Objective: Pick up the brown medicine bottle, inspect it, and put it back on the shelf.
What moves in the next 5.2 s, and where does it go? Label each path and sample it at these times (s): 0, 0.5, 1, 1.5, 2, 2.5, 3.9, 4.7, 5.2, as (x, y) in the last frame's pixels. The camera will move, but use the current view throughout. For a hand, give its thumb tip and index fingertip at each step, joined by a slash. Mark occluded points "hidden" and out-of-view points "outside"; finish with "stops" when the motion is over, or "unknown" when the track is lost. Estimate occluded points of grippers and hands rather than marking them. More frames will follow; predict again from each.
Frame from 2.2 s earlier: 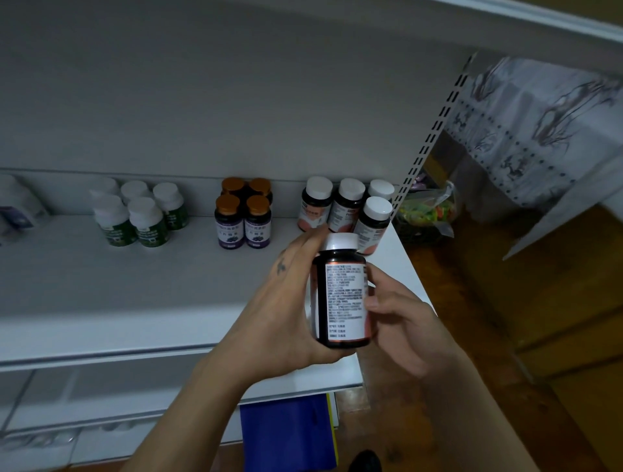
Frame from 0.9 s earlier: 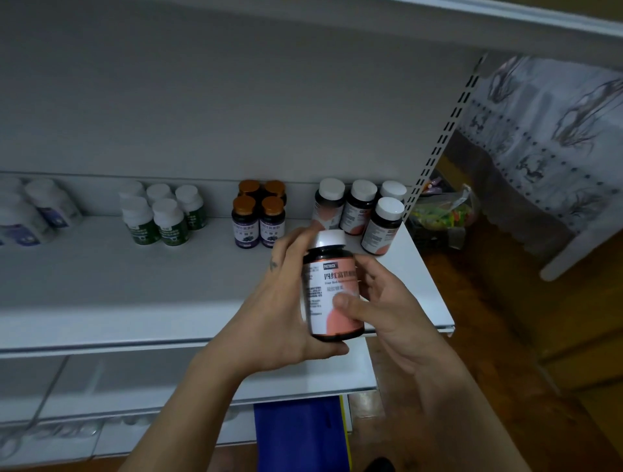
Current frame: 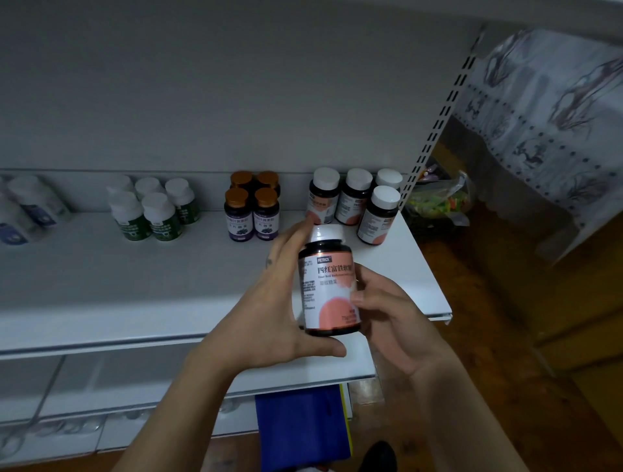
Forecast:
brown bottle with white cap and pink label: (329, 282) (335, 285) (334, 276) (334, 273) (339, 271) (336, 279) stops
left hand: (350, 357)/(318, 217) (356, 354)/(321, 214) (348, 342)/(318, 216) (340, 332)/(308, 219) (353, 319)/(320, 233) (341, 308)/(316, 238) (325, 329)/(315, 251) (317, 308)/(305, 258) (320, 292)/(304, 255)
right hand: (345, 296)/(325, 267) (335, 308)/(326, 269) (356, 280)/(325, 261) (351, 277)/(331, 258) (347, 287)/(333, 262) (359, 278)/(330, 270) (349, 287)/(327, 271) (352, 276)/(331, 269) (344, 282)/(337, 267)

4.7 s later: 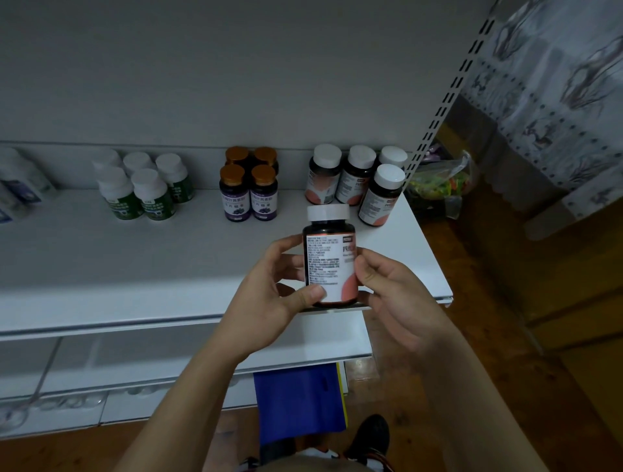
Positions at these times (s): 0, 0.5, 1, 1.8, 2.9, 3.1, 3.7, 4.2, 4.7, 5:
brown bottle with white cap and pink label: (330, 257) (333, 260) (323, 262) (327, 239) (347, 192) stops
brown bottle with white cap and pink label: (391, 159) (391, 159) (391, 159) (391, 159) (391, 159) (391, 159) (401, 175) (460, 239) (478, 273) (431, 284)
left hand: (317, 291)/(306, 240) (321, 276)/(304, 237) (336, 297)/(324, 256) (335, 269)/(316, 233) (363, 223)/(337, 190) (369, 220)/(342, 185) (406, 230)/(373, 199) (450, 267)/(421, 221) (497, 340)/(475, 208) (460, 356)/(431, 213)
right hand: (355, 259)/(333, 251) (346, 266)/(339, 250) (342, 269)/(340, 249) (323, 229)/(342, 218) (368, 175)/(377, 156) (417, 161)/(403, 136) (414, 171)/(400, 144) (466, 220)/(469, 197) (491, 220)/(452, 229) (445, 228)/(402, 236)

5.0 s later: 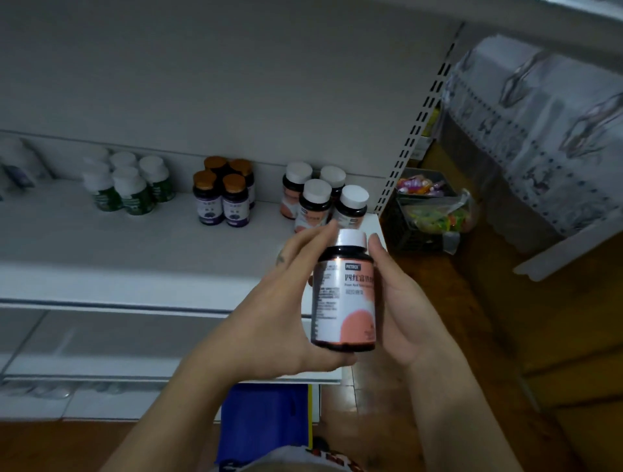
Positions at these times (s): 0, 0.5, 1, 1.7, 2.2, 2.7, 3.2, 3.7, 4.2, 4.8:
brown bottle with white cap and pink label: (346, 292) (271, 275) (270, 268) (250, 268) (245, 265) (239, 252) (251, 257) (257, 250) (253, 251) (258, 248)
left hand: (357, 363)/(341, 221) (292, 341)/(261, 216) (274, 333)/(258, 216) (258, 324)/(241, 224) (247, 311)/(232, 219) (229, 279)/(221, 219) (231, 282)/(226, 221) (232, 274)/(229, 246) (244, 277)/(240, 254) (248, 280)/(240, 232)
right hand: (366, 240)/(333, 246) (271, 301)/(275, 267) (278, 294)/(274, 259) (255, 286)/(253, 264) (245, 287)/(245, 264) (257, 264)/(251, 247) (256, 270)/(265, 241) (272, 271)/(274, 240) (264, 272)/(273, 240) (274, 254)/(270, 240)

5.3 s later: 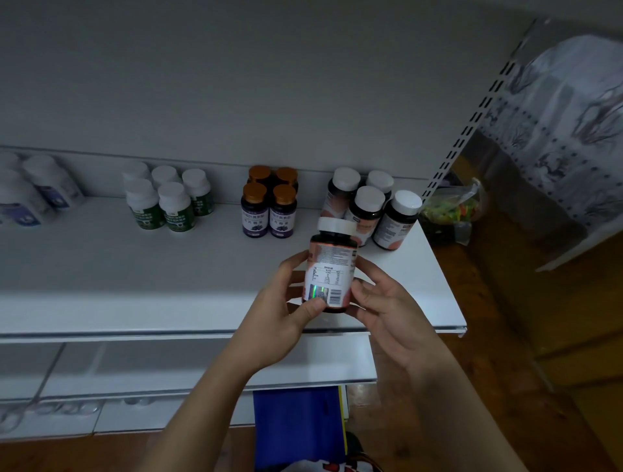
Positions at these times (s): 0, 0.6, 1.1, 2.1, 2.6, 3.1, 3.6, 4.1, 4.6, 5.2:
brown bottle with white cap and pink label: (331, 266) (325, 282) (326, 274) (334, 284) (329, 283) (325, 288) (338, 289) (395, 278) (463, 215) (425, 195)
left hand: (322, 296)/(311, 250) (308, 310)/(313, 266) (331, 316)/(312, 260) (350, 324)/(335, 269) (326, 314)/(308, 276) (328, 317)/(322, 283) (349, 325)/(332, 282) (404, 313)/(381, 261) (450, 252)/(422, 202) (403, 226)/(377, 186)
right hand: (350, 284)/(341, 255) (338, 297)/(332, 275) (347, 277)/(338, 263) (348, 287)/(341, 274) (352, 298)/(342, 271) (340, 308)/(336, 286) (363, 304)/(355, 290) (407, 279)/(410, 261) (466, 187)/(481, 196) (416, 180)/(439, 184)

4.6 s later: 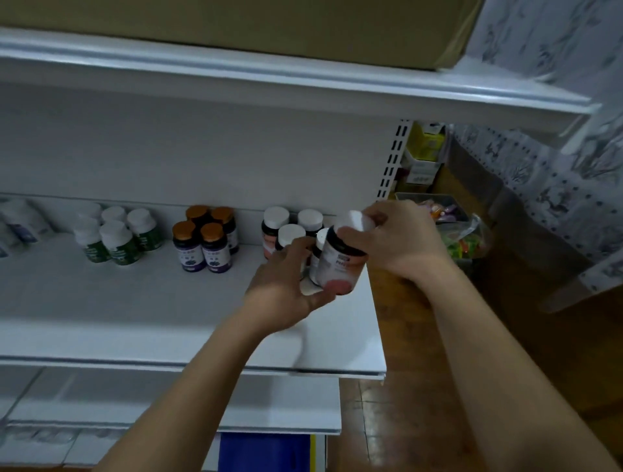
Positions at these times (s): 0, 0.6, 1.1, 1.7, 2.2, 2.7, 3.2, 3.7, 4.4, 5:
brown bottle with white cap and pink label: (344, 254) (350, 233) (340, 224) stops
brown bottle with white cap and pink label: (311, 222) (311, 222) (311, 222) (306, 225) (308, 194) (278, 336) (211, 352) (183, 354) (205, 367) (226, 352)
left hand: (338, 290)/(317, 240) (302, 264)/(283, 224) (285, 266)/(269, 235) (271, 263)/(255, 231) (280, 258)/(265, 211) (258, 410)/(265, 280) (195, 431)/(186, 285) (173, 422)/(146, 287) (187, 453)/(188, 306) (212, 430)/(210, 298)
right hand: (338, 227)/(361, 235) (342, 219)/(361, 222) (325, 194)/(340, 196) (295, 214)/(316, 212) (308, 151)/(319, 154) (284, 273)/(280, 288) (216, 351)/(218, 329) (178, 384)/(196, 324) (183, 398)/(217, 298) (213, 378)/(245, 296)

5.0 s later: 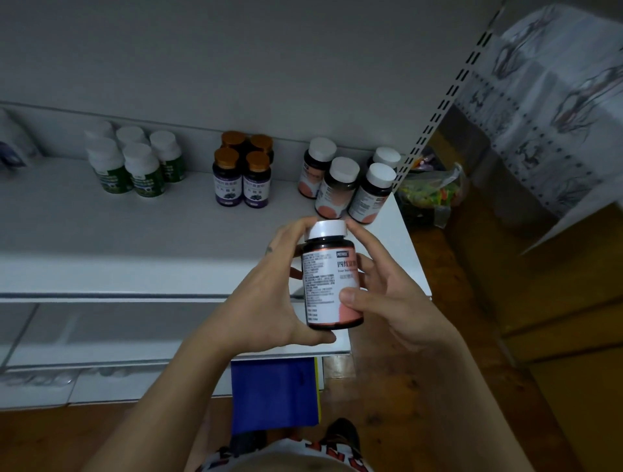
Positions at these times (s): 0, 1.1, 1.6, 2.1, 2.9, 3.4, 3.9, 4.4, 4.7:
brown bottle with white cap and pink label: (331, 276) (303, 266) (305, 259) (307, 251) (305, 251) (302, 246) (311, 253) (311, 264) (313, 268)
left hand: (340, 342)/(330, 222) (307, 325)/(294, 210) (323, 320)/(292, 201) (322, 291)/(294, 203) (302, 269)/(289, 214) (307, 284)/(278, 207) (308, 288)/(294, 235) (309, 285)/(300, 242) (333, 308)/(320, 255)
right hand: (336, 298)/(342, 223) (299, 279)/(322, 211) (318, 286)/(315, 237) (323, 269)/(318, 240) (307, 282)/(309, 246) (331, 259)/(324, 238) (330, 266)/(312, 246) (335, 257)/(331, 242) (338, 245)/(333, 236)

